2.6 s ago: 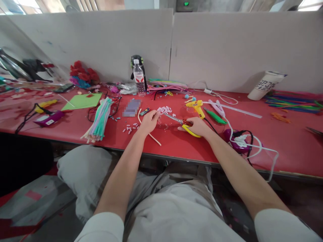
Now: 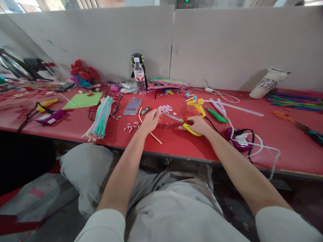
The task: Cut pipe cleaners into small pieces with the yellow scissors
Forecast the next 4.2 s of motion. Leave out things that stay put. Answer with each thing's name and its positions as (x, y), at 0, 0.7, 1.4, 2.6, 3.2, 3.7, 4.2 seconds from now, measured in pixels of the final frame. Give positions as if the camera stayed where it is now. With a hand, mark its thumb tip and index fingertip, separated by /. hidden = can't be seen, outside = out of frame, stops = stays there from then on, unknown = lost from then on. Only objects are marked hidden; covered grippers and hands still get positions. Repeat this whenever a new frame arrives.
yellow-handled scissors: (184, 123) (184, 123) (184, 123) (188, 114) (188, 115) (184, 120) (184, 122)
short pink pipe cleaner piece: hidden hidden hidden hidden (165, 108) (159, 111) (158, 110)
left hand: (161, 110)/(160, 118) (161, 110)/(160, 118) (161, 111)/(161, 117) (166, 114)/(167, 113) (166, 110)/(166, 111) (160, 113)/(159, 112) (159, 111)/(159, 114)
right hand: (179, 129)/(191, 127) (179, 128)/(191, 127) (180, 127)/(191, 126) (182, 118)/(195, 121) (182, 119)/(194, 121) (180, 125)/(191, 124) (180, 127)/(190, 125)

